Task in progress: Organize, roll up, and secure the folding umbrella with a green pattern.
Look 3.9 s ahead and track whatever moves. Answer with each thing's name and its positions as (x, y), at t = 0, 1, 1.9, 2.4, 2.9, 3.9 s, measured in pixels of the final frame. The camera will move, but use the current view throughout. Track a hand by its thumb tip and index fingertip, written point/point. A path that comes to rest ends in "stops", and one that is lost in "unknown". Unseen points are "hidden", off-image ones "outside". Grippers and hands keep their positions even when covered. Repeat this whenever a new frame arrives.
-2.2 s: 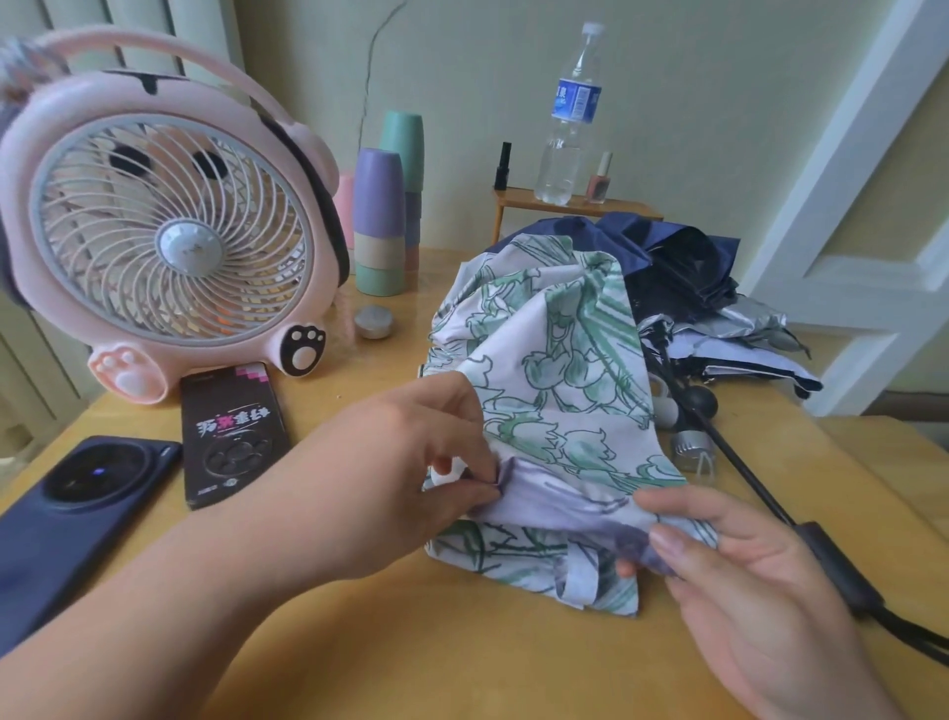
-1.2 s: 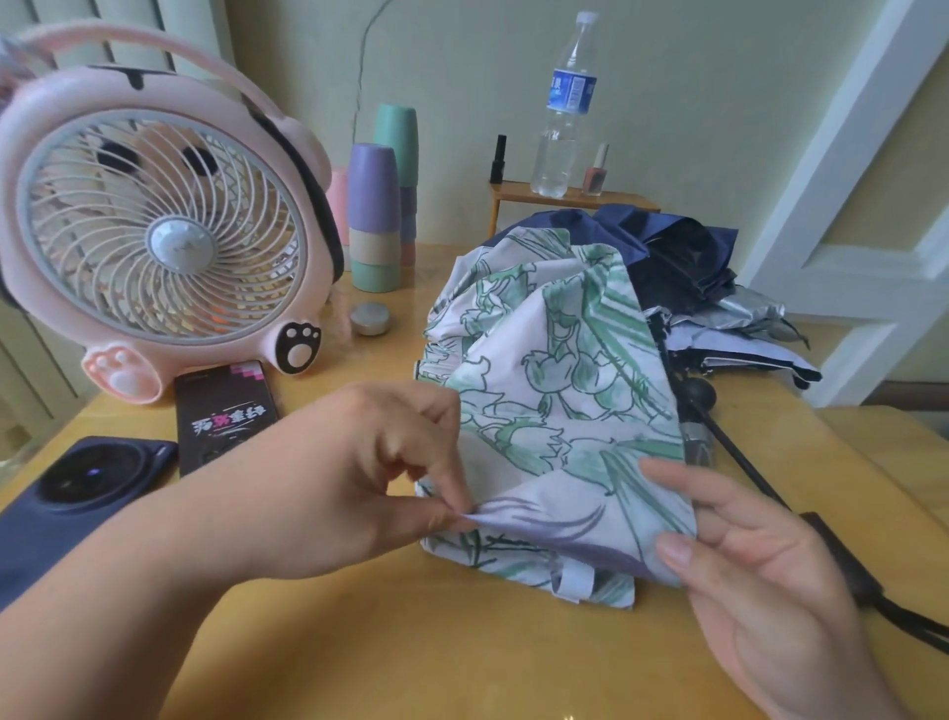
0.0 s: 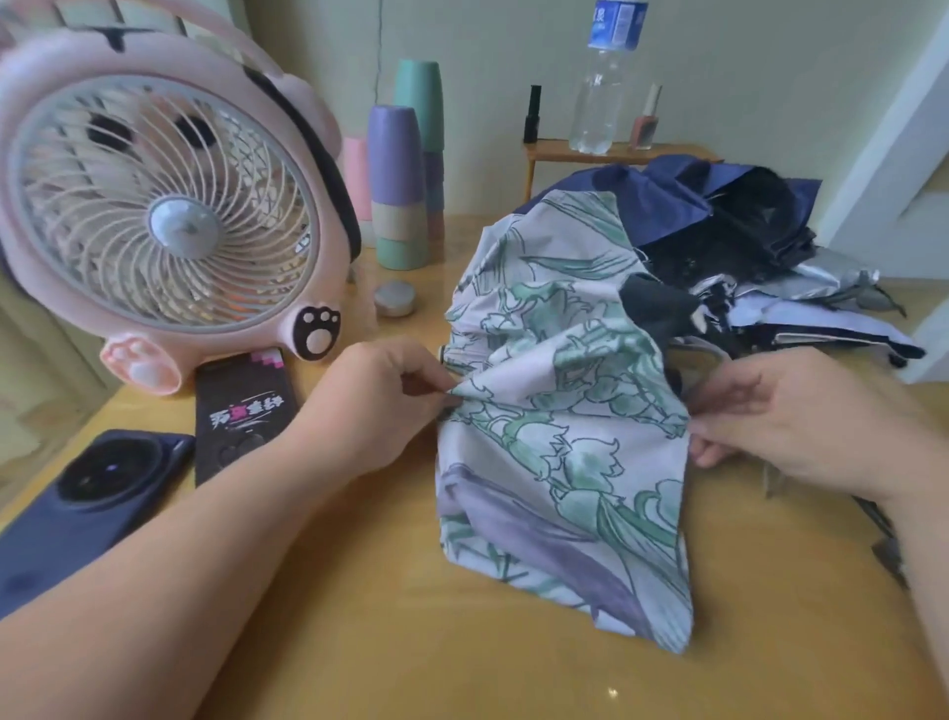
left hand: (455, 399)/(450, 394) (536, 421)/(532, 428) (543, 540)/(559, 354) (548, 445)/(557, 385) (589, 453)/(604, 350) (620, 480)/(608, 355)
right hand: (689, 431)/(682, 421) (681, 409)/(672, 431) (553, 348)/(542, 301) (581, 390)/(559, 323) (593, 379)/(591, 331) (694, 659)/(721, 647)

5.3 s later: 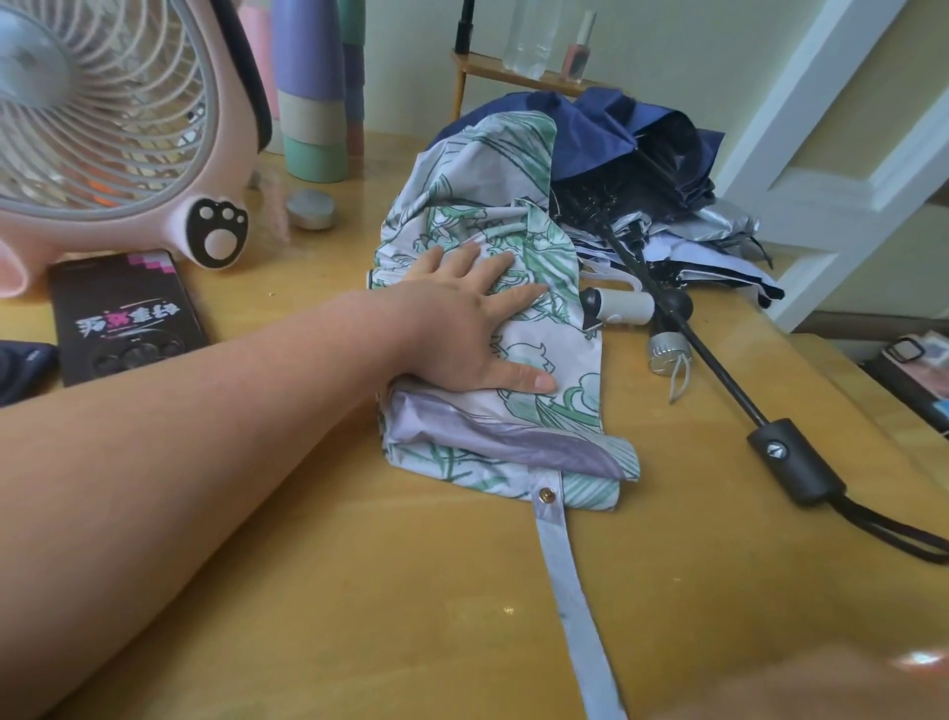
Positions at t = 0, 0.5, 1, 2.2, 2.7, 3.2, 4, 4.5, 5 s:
green floral folding umbrella: (504, 297) (481, 293) (483, 297) (488, 295) (488, 297) (488, 296) (492, 300) (488, 304) (491, 296)
left hand: (553, 380)/(545, 277) (525, 365)/(531, 270) (377, 290)/(350, 325) (404, 374)/(410, 382) (416, 365)/(404, 387) (435, 363)/(414, 366) (417, 343)/(425, 380) (391, 445)/(349, 467) (508, 358)/(465, 322)

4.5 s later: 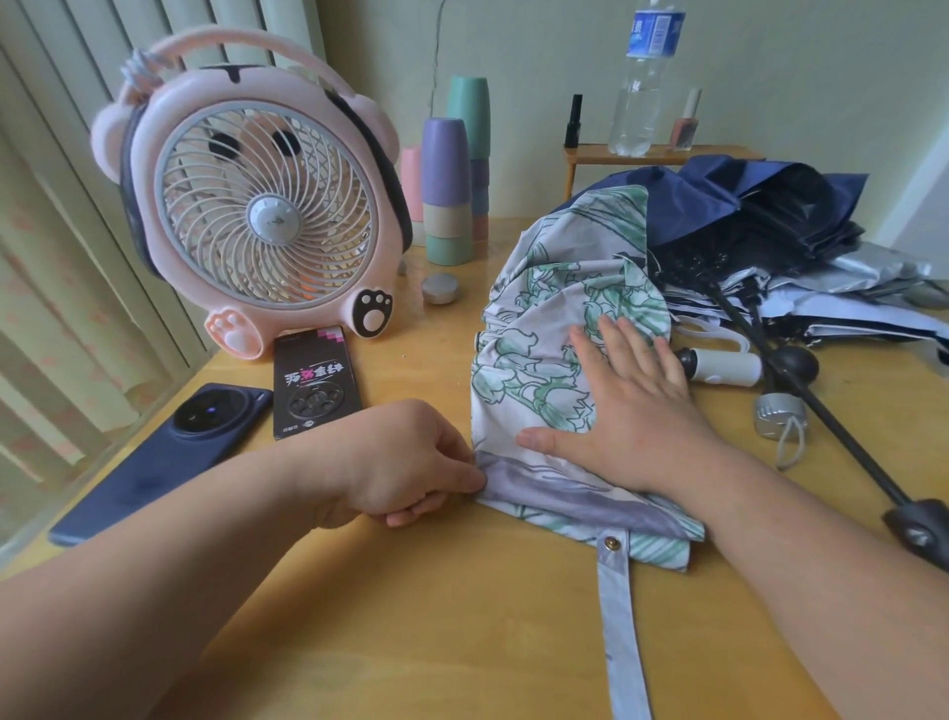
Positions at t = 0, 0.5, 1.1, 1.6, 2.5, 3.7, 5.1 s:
green floral folding umbrella: (566, 364) (566, 357) (577, 349) (581, 344) (583, 342) (584, 355) (596, 358)
left hand: (476, 481)/(444, 495) (568, 411)/(543, 380) (611, 433)/(584, 342) (568, 413)/(562, 319) (557, 369)/(512, 281) (541, 338)/(511, 295) (590, 408)/(595, 356)
right hand: (519, 427)/(576, 316) (526, 428)/(577, 316) (561, 428)/(584, 312) (519, 447)/(560, 365) (615, 259)/(652, 290) (634, 377)/(598, 357) (702, 338)/(612, 356)

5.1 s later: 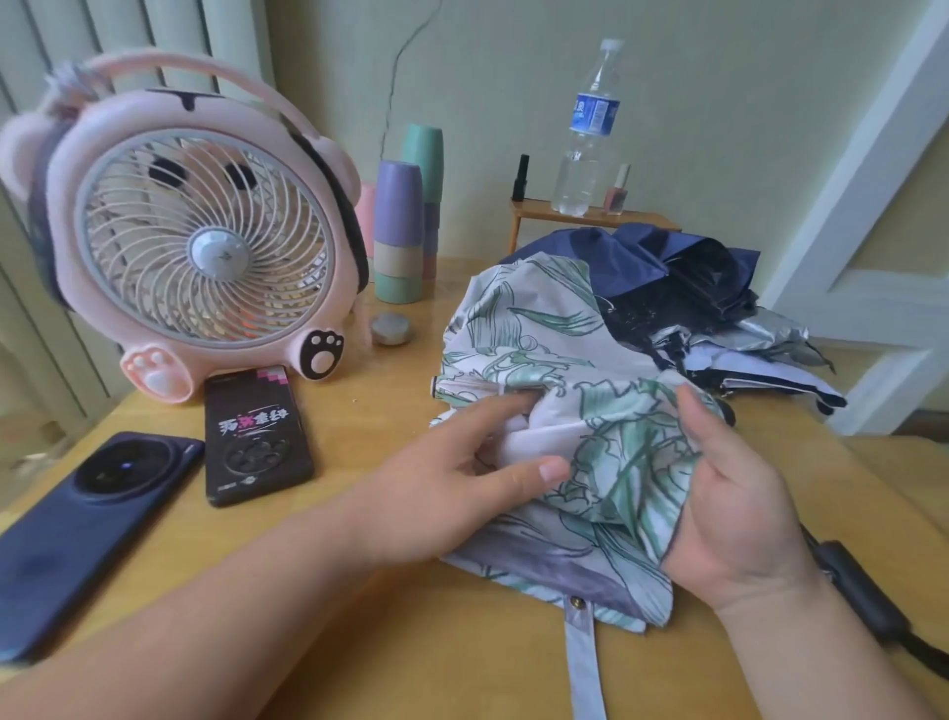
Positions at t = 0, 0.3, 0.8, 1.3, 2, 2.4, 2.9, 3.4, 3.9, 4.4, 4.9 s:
green floral folding umbrella: (560, 416) (563, 414) (561, 405) (563, 414) (557, 416) (557, 422) (545, 419) (537, 423) (543, 404) stops
left hand: (563, 471)/(561, 415) (542, 447)/(516, 437) (517, 410)/(477, 408) (548, 485)/(498, 438) (502, 426)/(467, 448) (544, 473)/(526, 432) (513, 457)/(464, 499) (465, 478)/(424, 483) (544, 427)/(558, 408) (555, 438)/(567, 417) (591, 487)/(603, 444)
right hand: (653, 399)/(570, 411) (587, 455)/(559, 407) (656, 454)/(650, 444) (670, 440)/(664, 452) (673, 411)/(655, 380) (651, 413)/(637, 427) (644, 434)/(640, 450) (645, 443)/(651, 467) (653, 443)/(654, 469) (647, 426)/(648, 416) (627, 554)/(617, 520)

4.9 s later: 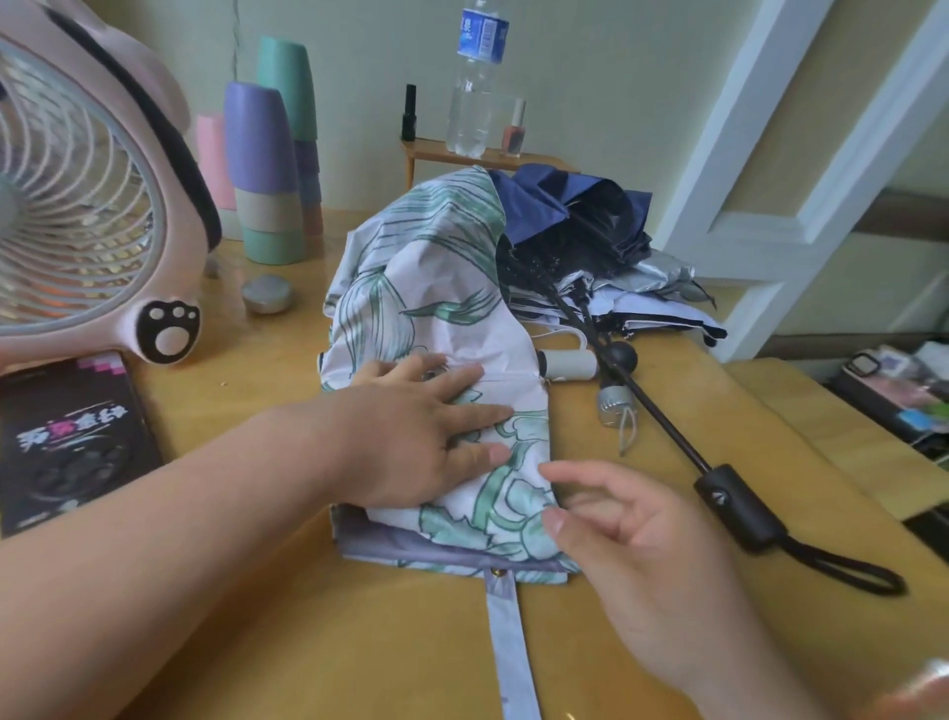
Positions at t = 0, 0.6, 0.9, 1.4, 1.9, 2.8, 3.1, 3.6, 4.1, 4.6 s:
green floral folding umbrella: (445, 364) (440, 368) (438, 368) (436, 369) (430, 361) (428, 378) (426, 382) (425, 374) stops
left hand: (504, 448)/(515, 400) (520, 477)/(524, 413) (527, 493)/(527, 416) (522, 503)/(527, 425) (464, 456)/(487, 421) (379, 449)/(403, 436) (358, 430)/(392, 413) (407, 508)/(446, 398) (378, 500)/(387, 433) (383, 498)/(357, 493)
right hand: (544, 514)/(532, 480) (556, 534)/(554, 507) (550, 503)/(539, 455) (547, 570)/(540, 539) (442, 383)/(453, 348) (442, 392)/(441, 339) (442, 403)/(437, 345) stops

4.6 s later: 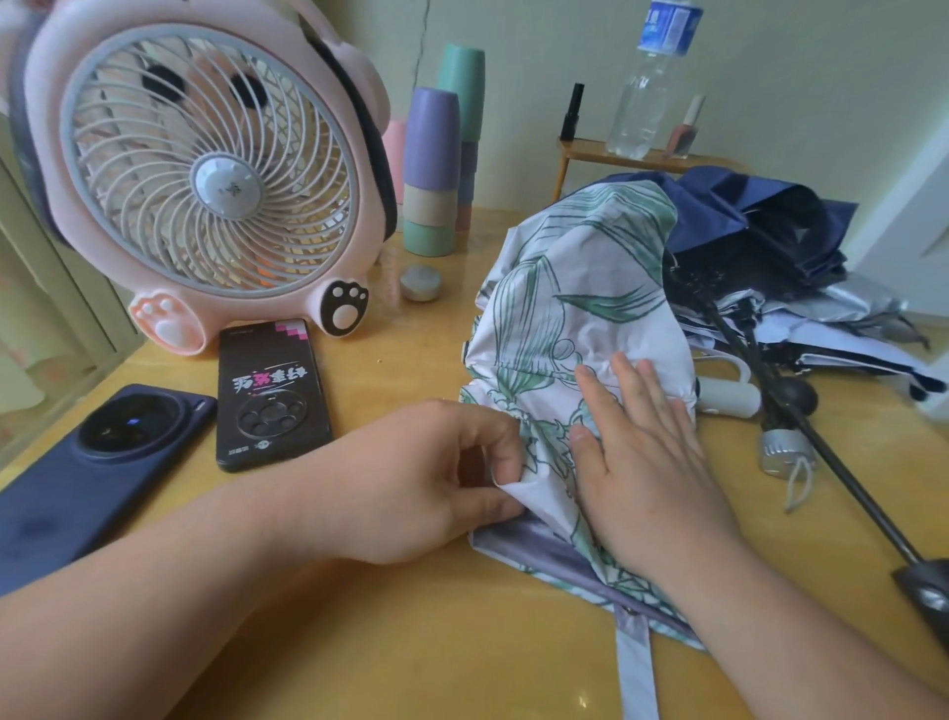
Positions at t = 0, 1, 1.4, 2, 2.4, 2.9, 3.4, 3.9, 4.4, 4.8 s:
left hand: (519, 501)/(499, 491) (522, 468)/(470, 422) (477, 492)/(481, 454) (483, 517)/(469, 469) (519, 504)/(498, 453) (479, 507)/(521, 462) (464, 506)/(476, 449) (481, 468)/(501, 469) (514, 539)/(524, 472) (567, 337)/(549, 281)
right hand: (581, 417)/(585, 348) (571, 417)/(585, 348) (568, 421)/(586, 349) (566, 422)/(584, 350) (549, 425)/(586, 349) (526, 436)/(584, 350) (531, 433)/(585, 350) (504, 463)/(585, 348) (521, 472)/(605, 350) (549, 451)/(647, 349)

